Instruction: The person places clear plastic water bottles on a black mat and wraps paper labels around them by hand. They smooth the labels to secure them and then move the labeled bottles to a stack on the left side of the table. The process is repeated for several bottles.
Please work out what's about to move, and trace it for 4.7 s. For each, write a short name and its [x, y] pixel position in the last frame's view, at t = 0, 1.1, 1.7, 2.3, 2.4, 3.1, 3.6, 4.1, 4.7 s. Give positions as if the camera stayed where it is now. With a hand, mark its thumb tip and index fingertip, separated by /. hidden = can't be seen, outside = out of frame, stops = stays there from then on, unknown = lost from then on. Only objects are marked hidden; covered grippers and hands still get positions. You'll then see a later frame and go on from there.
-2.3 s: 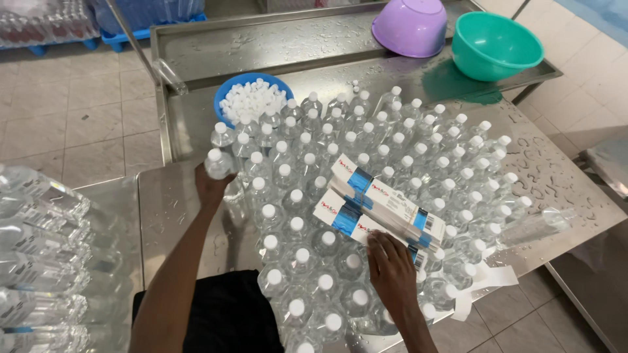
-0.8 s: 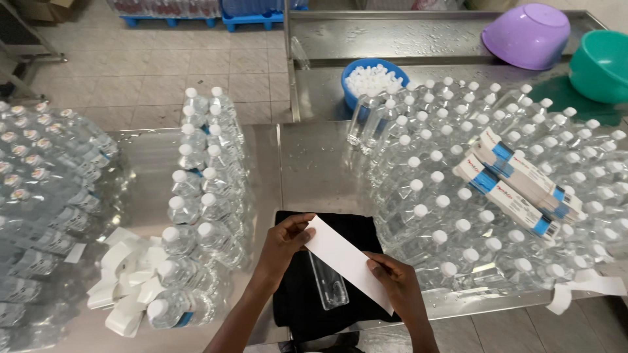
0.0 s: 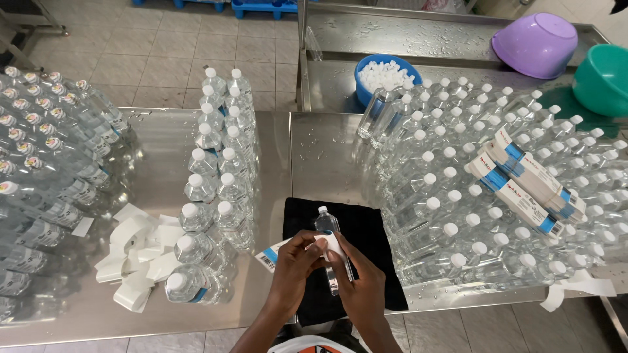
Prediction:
blue and white bottle label: [294, 247] [361, 242] [333, 213] [400, 225] [399, 223] [388, 253] [350, 276] [310, 279] [344, 258]
long white backing paper strip: hidden [426, 247] outside [587, 271] [584, 285] stops
small white backing paper piece: hidden hidden hidden hidden hidden hidden hidden [303, 276] [232, 234]
left hand: [325, 248]/[330, 247] [330, 235]/[334, 233] [318, 199]/[326, 205] [386, 213]/[388, 209] [396, 211]/[398, 216] [380, 249]/[379, 243] [340, 276]/[343, 269] [292, 283]/[294, 281] [90, 265]/[83, 251]
right hand: [332, 263]/[337, 242] [470, 255]/[462, 251] outside [610, 283]/[622, 273] [615, 275]/[623, 268] [390, 254]/[388, 257] [347, 278]/[344, 276] [309, 293]/[307, 289] [375, 237]/[368, 233]

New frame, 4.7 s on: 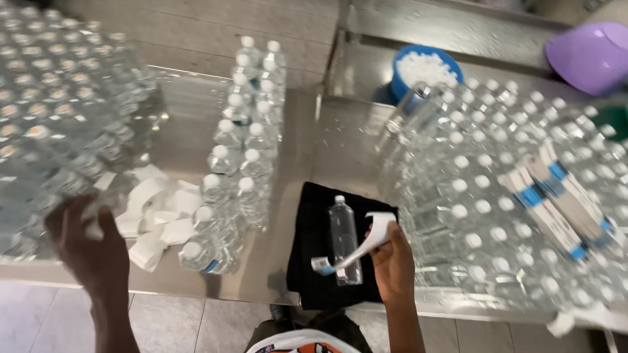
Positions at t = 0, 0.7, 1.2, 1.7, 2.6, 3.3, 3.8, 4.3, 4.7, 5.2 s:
clear water bottle with white cap: [344, 241] [344, 241] [344, 241] [344, 241] [344, 241] [344, 241] [344, 241] [346, 233] [354, 209] [351, 232]
blue and white bottle label: [358, 247] [397, 219] [345, 204] [350, 231] [345, 218] [346, 216] [346, 217] [345, 216] [354, 209] [341, 238]
small white backing paper piece: [245, 205] [172, 149] stops
left hand: [109, 218]/[103, 204] [381, 266]/[381, 230] [338, 219]/[339, 210] [339, 232]/[338, 241] [328, 213]/[316, 227] [329, 213]/[318, 227] [330, 214]/[317, 224] [330, 212]/[327, 217] [334, 207]/[342, 195] [341, 241]/[336, 212]
right hand: [394, 232]/[386, 226] [405, 238]/[390, 214] [364, 256]/[350, 246] [369, 232]/[367, 232] [359, 214]/[360, 218] [361, 213]/[361, 219] [359, 213]/[360, 219] [357, 204]/[366, 220] [370, 196]/[372, 204] [365, 218]/[360, 207]

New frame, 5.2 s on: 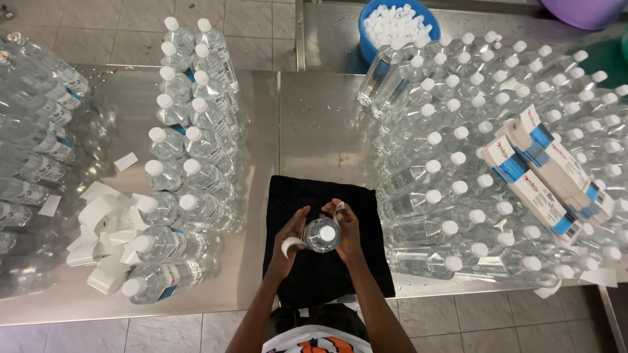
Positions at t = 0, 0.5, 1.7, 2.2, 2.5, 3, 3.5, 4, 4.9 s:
blue and white bottle label: [312, 240] [321, 241] [314, 244] [312, 243] [311, 241] [303, 231] [302, 229] [307, 232] [315, 252]
left hand: [310, 246]/[304, 213] [334, 256]/[313, 218] [341, 247]/[322, 220] [316, 267]/[316, 272] [337, 280]/[315, 253] [332, 268]/[302, 242] [333, 255]/[299, 235] [307, 251]/[302, 221] [295, 236]/[325, 232]
right hand: [336, 216]/[332, 202] [343, 271]/[353, 248] [352, 207]/[315, 221] [342, 224]/[323, 216] [315, 257]/[329, 215] [336, 228]/[298, 229] [328, 240]/[301, 233] [329, 254]/[323, 237] [297, 256]/[310, 239]

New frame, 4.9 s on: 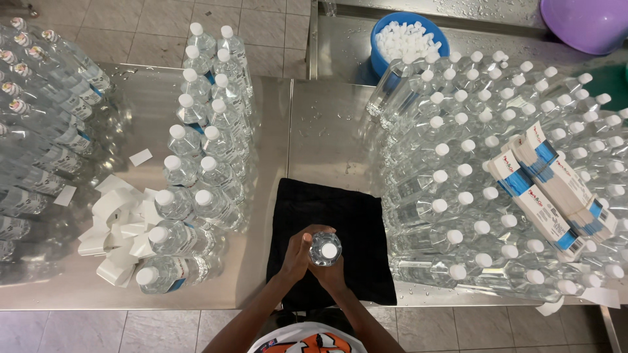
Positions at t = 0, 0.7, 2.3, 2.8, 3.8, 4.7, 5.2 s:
clear water bottle with white cap: [325, 249] [274, 249] [214, 236] stops
clear water bottle with white cap: [416, 212] [416, 212] [416, 212] [416, 212] [415, 215] [335, 255] [344, 250]
blue and white bottle label: [323, 255] [275, 258] [219, 243] stops
blue and white bottle label: hidden hidden [530, 202] [530, 202] [537, 200] [398, 251] [360, 264]
left hand: [305, 237]/[333, 236] [243, 276]/[243, 261] [298, 314]/[310, 262] [399, 230]/[399, 206] [426, 231]/[412, 197] [350, 232]/[326, 222] [338, 241]/[343, 223]
right hand: [303, 259]/[317, 243] [259, 272]/[278, 239] [344, 291]/[326, 226] [429, 280]/[414, 261] [551, 213]/[549, 206] [423, 273]/[420, 255] [385, 278]/[379, 261]

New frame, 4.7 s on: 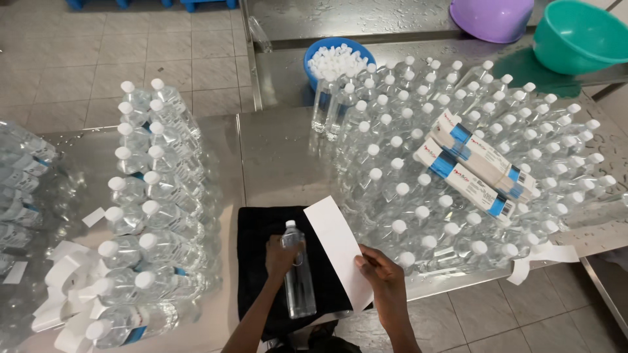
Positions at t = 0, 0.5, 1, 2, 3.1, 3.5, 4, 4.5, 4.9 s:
blue and white bottle label: [339, 251] [304, 272] [273, 269] [297, 275] [361, 264] [374, 286] [332, 299] [277, 303] [296, 274]
long white backing paper strip: hidden hidden hidden [424, 259] [544, 243] [543, 251] stops
left hand: [305, 245]/[284, 241] [269, 252]/[277, 234] [269, 283]/[269, 274] [233, 280]/[227, 275] [358, 268]/[351, 249] [369, 283]/[363, 280] [323, 310]/[325, 296] [249, 316]/[256, 314] outside/[3, 315]
right hand: [360, 265]/[358, 250] [326, 279]/[319, 264] [270, 300]/[282, 274] [485, 279]/[487, 271] [565, 251]/[564, 242] [393, 289]/[388, 286] [335, 308]/[330, 305] [280, 318]/[277, 313] [318, 252]/[317, 247]

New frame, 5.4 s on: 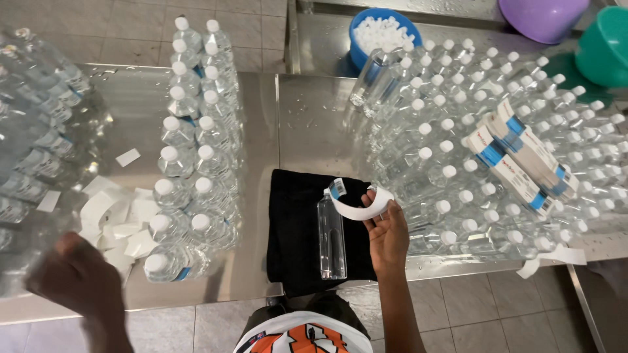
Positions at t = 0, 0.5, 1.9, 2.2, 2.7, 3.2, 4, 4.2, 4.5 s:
clear water bottle with white cap: [332, 236] [332, 236] [332, 236] [332, 236] [332, 236] [332, 236] [335, 210] [336, 204] [338, 212]
blue and white bottle label: [359, 206] [376, 208] [330, 223] [333, 216] [332, 215] [332, 214] [337, 209] [336, 211] [335, 220]
left hand: [57, 249]/[94, 277] [358, 253]/[353, 225] [307, 222]/[305, 221] [309, 215]/[306, 215] [308, 214]/[308, 216] [309, 212]/[310, 216] [312, 194]/[318, 200] [314, 196]/[321, 195] [318, 207]/[316, 186]
right hand: [392, 208]/[385, 199] [402, 219]/[395, 203] [353, 220]/[355, 221] [354, 212]/[354, 215] [353, 210]/[353, 214] [351, 211]/[354, 215] [353, 195]/[355, 200] [354, 193]/[353, 195] [360, 196]/[352, 195]

